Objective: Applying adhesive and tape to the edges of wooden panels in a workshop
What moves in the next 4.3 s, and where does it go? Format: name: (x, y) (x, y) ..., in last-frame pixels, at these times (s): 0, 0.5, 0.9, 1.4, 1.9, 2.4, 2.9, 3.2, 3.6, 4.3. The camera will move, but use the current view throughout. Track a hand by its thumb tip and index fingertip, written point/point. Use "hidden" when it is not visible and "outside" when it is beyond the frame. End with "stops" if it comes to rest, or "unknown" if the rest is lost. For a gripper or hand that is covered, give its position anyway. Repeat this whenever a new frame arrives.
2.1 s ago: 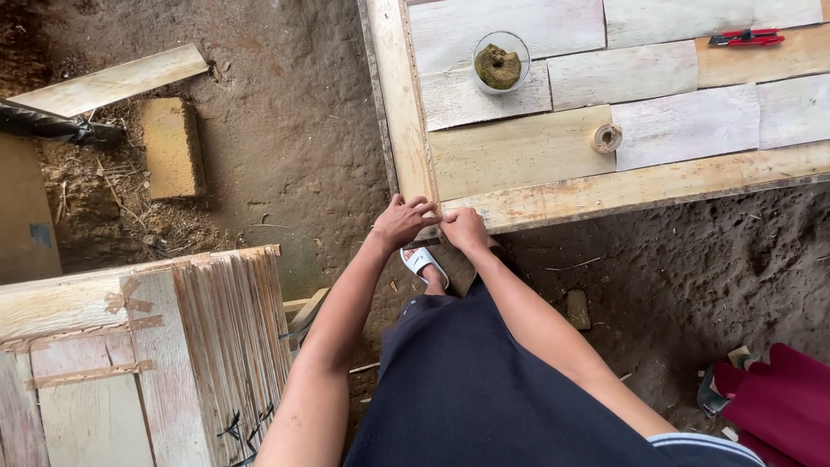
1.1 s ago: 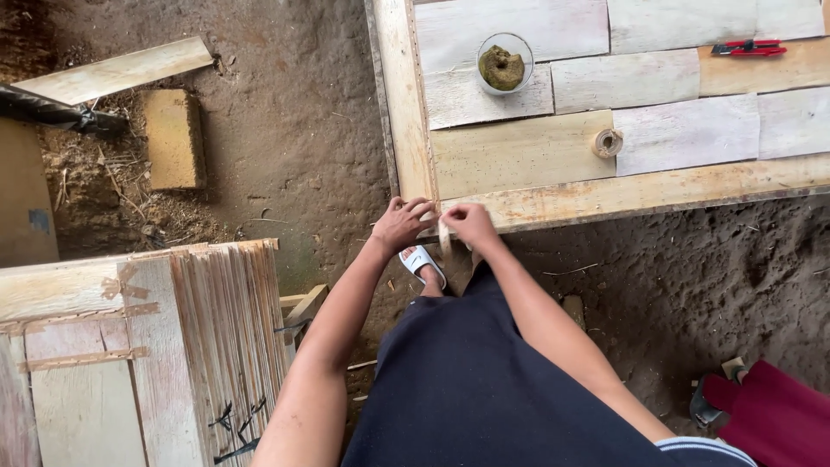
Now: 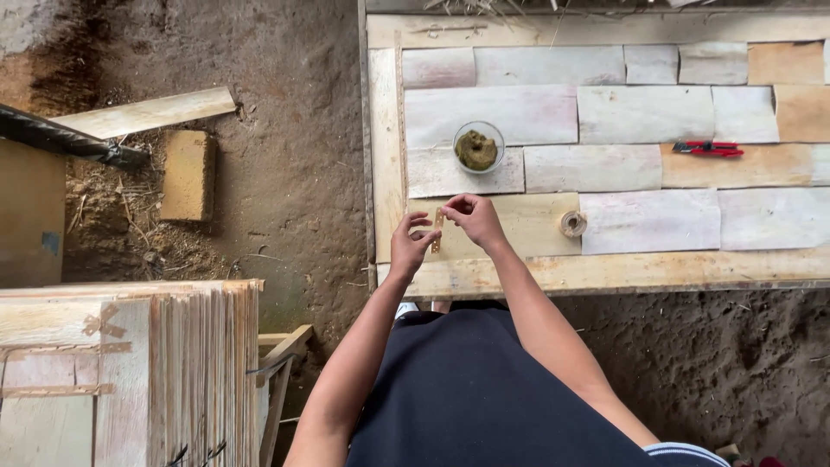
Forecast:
perforated brown paper tape strip: (438, 230) (464, 206) (477, 160) (487, 146) (488, 143) (482, 149) (482, 149) (490, 155) (548, 159) (508, 175)
clear cup with sponge: (479, 148) (479, 148) (479, 148) (479, 148) (479, 148) (479, 148) (479, 148) (479, 148) (477, 144) (503, 145)
left hand: (440, 233)/(426, 213) (465, 174)/(440, 155) (474, 149)/(453, 134) (477, 145)/(478, 124) (478, 149)/(488, 122) (488, 155)/(495, 122) (484, 159)/(492, 120) (485, 161)/(490, 126) (477, 168)/(483, 161) (420, 207)/(435, 192)
right hand: (441, 211)/(444, 206) (463, 184)/(466, 177) (479, 163)/(479, 160) (492, 145)/(499, 149) (496, 144)/(503, 148) (483, 145)/(501, 152) (483, 155)/(501, 154) (501, 163)/(508, 168) (547, 150)/(546, 150) (509, 172)/(511, 171)

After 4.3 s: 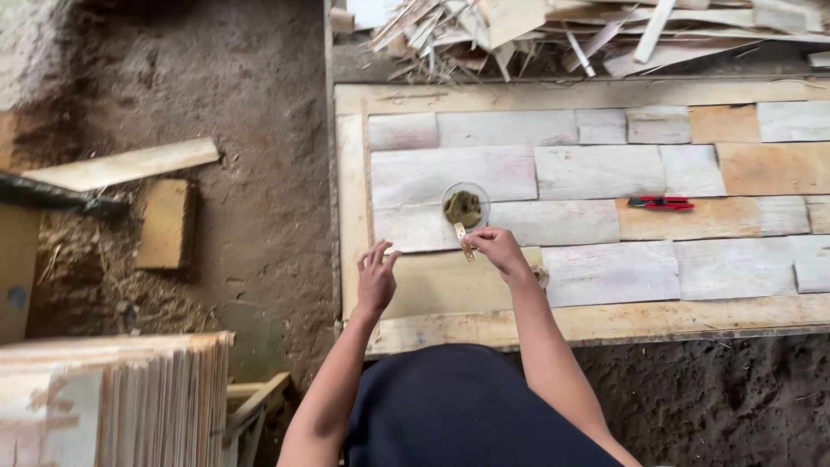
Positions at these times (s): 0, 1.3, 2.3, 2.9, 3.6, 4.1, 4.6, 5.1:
perforated brown paper tape strip: (464, 241) (363, 346) (372, 335) (364, 324) (368, 348) (372, 339) (374, 344) (375, 347)
left hand: (384, 269)/(398, 255) (326, 360)/(343, 329) (332, 351)/(346, 325) (331, 351)/(343, 325) (333, 352)/(344, 326) (332, 351)/(344, 325) (335, 348)/(345, 323) (338, 346)/(357, 321)
right hand: (465, 239)/(468, 236) (372, 350)/(375, 355) (374, 339)/(376, 338) (365, 328)/(365, 327) (358, 321)/(359, 320) (369, 333)/(369, 332) (370, 340)/(371, 338) (374, 336)/(378, 339)

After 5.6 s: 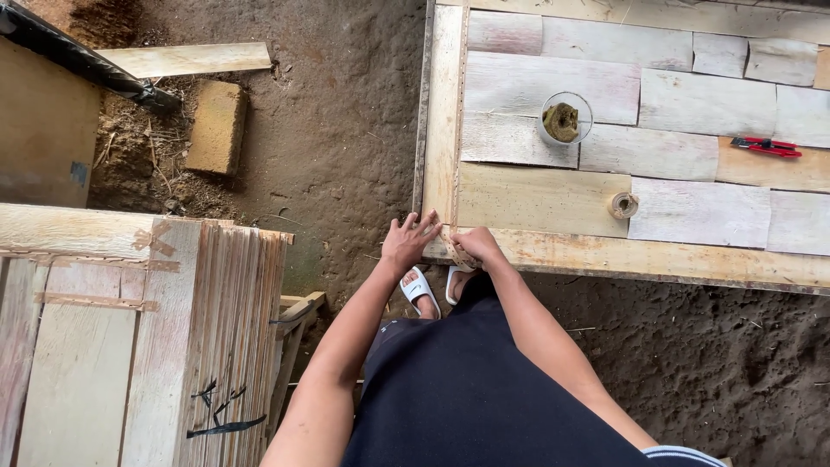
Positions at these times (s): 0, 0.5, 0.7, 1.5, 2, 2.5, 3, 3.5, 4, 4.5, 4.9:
perforated brown paper tape strip: (455, 250) (452, 253) (447, 245) (444, 231) (444, 236) (456, 247) (477, 217) (501, 190) (536, 154) (558, 138) (564, 121)
left hand: (415, 244)/(439, 228) (414, 245)/(439, 231) (415, 245)/(439, 232) (417, 246)/(440, 236) (415, 247)/(440, 236) (421, 249)/(442, 236) (479, 221)/(471, 203) (503, 192)/(488, 162) (537, 143)/(518, 121) (565, 122)/(541, 109) (553, 118)/(551, 99)
right hand: (451, 244)/(454, 251) (443, 240)/(445, 237) (444, 240)/(444, 239) (443, 236)/(444, 239) (443, 240)/(444, 241) (454, 229)/(457, 227) (479, 198)/(483, 196) (521, 169)/(534, 165) (543, 145)/(545, 141) (564, 130)/(566, 126) (571, 131)/(571, 131)

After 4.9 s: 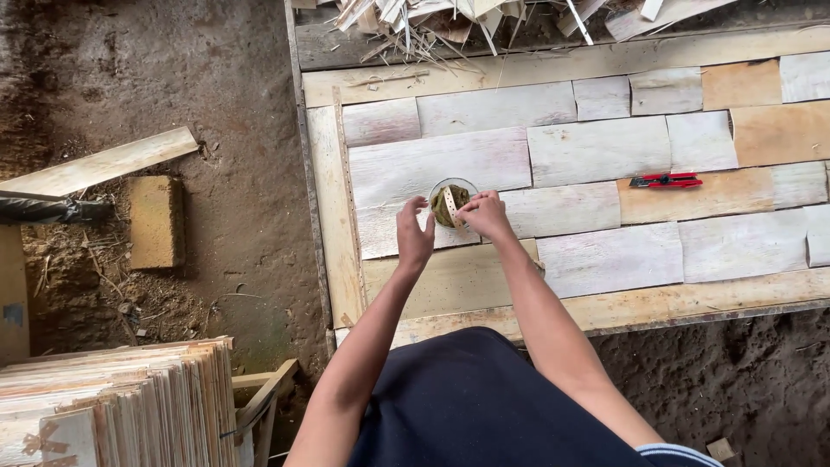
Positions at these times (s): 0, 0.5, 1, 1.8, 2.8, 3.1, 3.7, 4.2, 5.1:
perforated brown paper tape strip: (451, 206) (466, 223) (467, 222) (479, 227) (467, 251) (395, 304) (361, 318) (354, 322) (353, 312)
left hand: (432, 215)/(425, 199) (459, 229)/(474, 200) (461, 224)/(464, 184) (459, 230)/(464, 193) (380, 275)/(388, 251) (336, 327)/(343, 309) (326, 365)/(329, 341) (342, 373)/(342, 344) (349, 362)/(346, 332)
right hand: (459, 215)/(461, 214) (465, 213)/(473, 199) (465, 214)/(467, 215) (487, 228)/(486, 224) (468, 250)/(469, 243) (399, 306)/(400, 303) (363, 332)/(366, 327) (368, 307)/(366, 295) (360, 301)/(359, 293)

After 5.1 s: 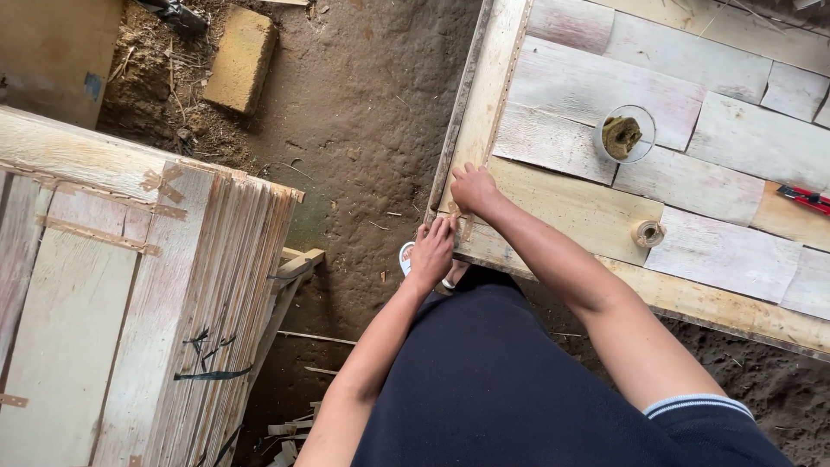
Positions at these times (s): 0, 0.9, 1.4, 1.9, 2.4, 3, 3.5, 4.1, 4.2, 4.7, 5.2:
perforated brown paper tape strip: (458, 205) (460, 206) (478, 194) (473, 202) (465, 207) (462, 204) (464, 204) (480, 199) (484, 188) (540, 174) (599, 156)
left hand: (445, 247)/(455, 216) (448, 238)/(456, 218) (444, 244)/(452, 222) (442, 253)/(451, 232) (448, 239)/(459, 212) (451, 233)/(461, 210) (454, 232)/(464, 209) (450, 234)/(466, 206) (451, 234)/(466, 208) (538, 192)/(525, 165) (586, 176)/(583, 149)
right hand: (461, 199)/(460, 193) (466, 195)/(470, 186) (473, 214)/(457, 209) (462, 242)/(446, 220) (469, 205)/(465, 190) (467, 208)/(469, 204) (467, 205)/(470, 204) (478, 199)/(479, 200) (482, 190)/(484, 186) (541, 165)/(549, 150) (615, 140)/(617, 139)

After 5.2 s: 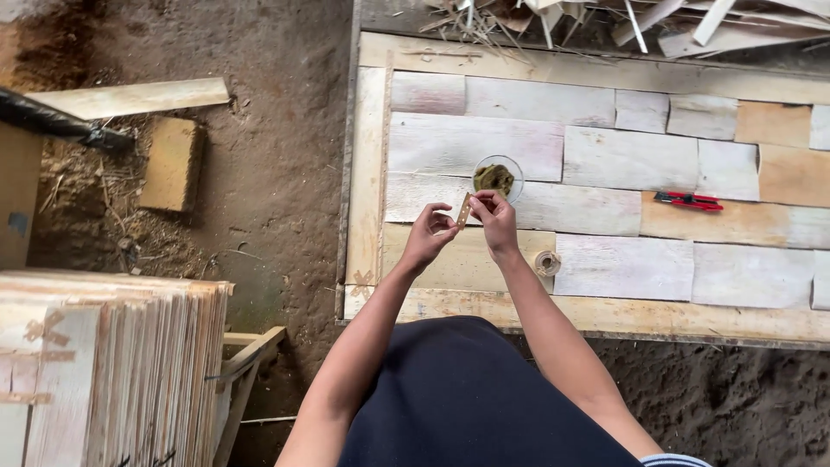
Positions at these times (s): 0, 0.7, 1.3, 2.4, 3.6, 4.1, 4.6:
perforated brown paper tape strip: (463, 211) (477, 185) (472, 189) (486, 177) (498, 183) (509, 187) (507, 134)
left hand: (458, 231)/(450, 207) (463, 202)/(461, 171) (455, 199)/(450, 168) (487, 215)/(503, 172) (484, 210)/(498, 168) (480, 207)/(498, 165) (409, 178)/(421, 161)
right hand: (470, 197)/(473, 195) (485, 170)/(485, 172) (485, 182)/(486, 179) (500, 188)/(494, 186) (498, 189)/(497, 196) (520, 193)/(516, 199) (521, 136)/(508, 138)

